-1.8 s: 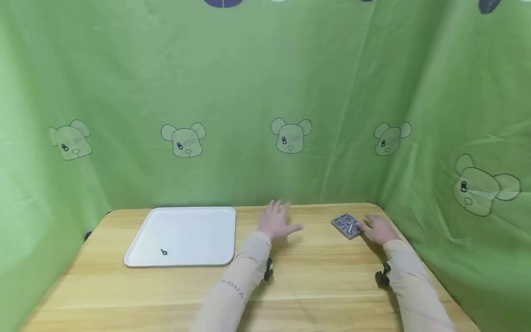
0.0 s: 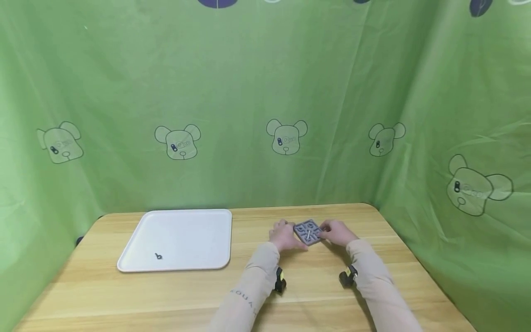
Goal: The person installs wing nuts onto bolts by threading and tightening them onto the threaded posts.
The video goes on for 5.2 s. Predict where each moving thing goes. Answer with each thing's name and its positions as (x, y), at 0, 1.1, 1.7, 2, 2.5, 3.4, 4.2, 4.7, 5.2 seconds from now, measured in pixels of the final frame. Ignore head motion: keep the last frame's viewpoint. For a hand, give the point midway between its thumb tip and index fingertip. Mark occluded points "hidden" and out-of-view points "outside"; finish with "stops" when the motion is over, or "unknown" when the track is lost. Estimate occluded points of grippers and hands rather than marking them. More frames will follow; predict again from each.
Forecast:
gray square bolt plate: (309, 232) (283, 252) (266, 269) (264, 272) (266, 272) hidden (265, 272) stops
left hand: (314, 236) (287, 253) (270, 268) (266, 272) (263, 260) (178, 226) (170, 251) (171, 254) (175, 248)
right hand: (331, 232) (306, 250) (291, 268) stops

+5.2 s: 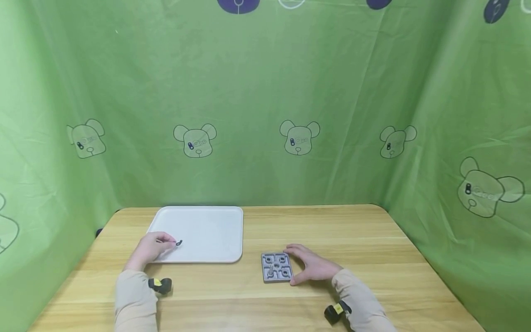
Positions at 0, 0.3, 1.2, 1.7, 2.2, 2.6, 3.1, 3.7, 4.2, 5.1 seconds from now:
small black wing nut: (178, 243) (183, 236) (233, 231) (259, 243) (272, 257) (274, 264) stops
left hand: (190, 242) (194, 233) (244, 229) (269, 241) (281, 254) (283, 260) (282, 260) (282, 261) (284, 262) (286, 265)

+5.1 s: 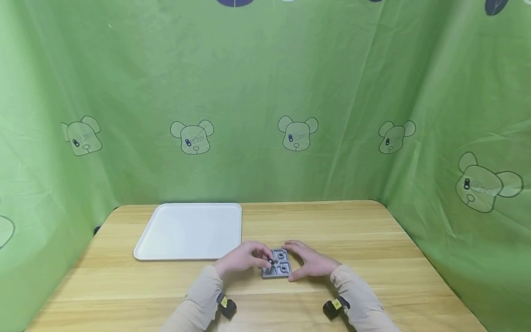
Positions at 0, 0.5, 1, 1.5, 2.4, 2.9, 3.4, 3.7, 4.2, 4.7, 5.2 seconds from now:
left hand: (285, 261) (285, 261) (282, 247) (282, 244) (287, 255) (286, 256) (286, 255) stops

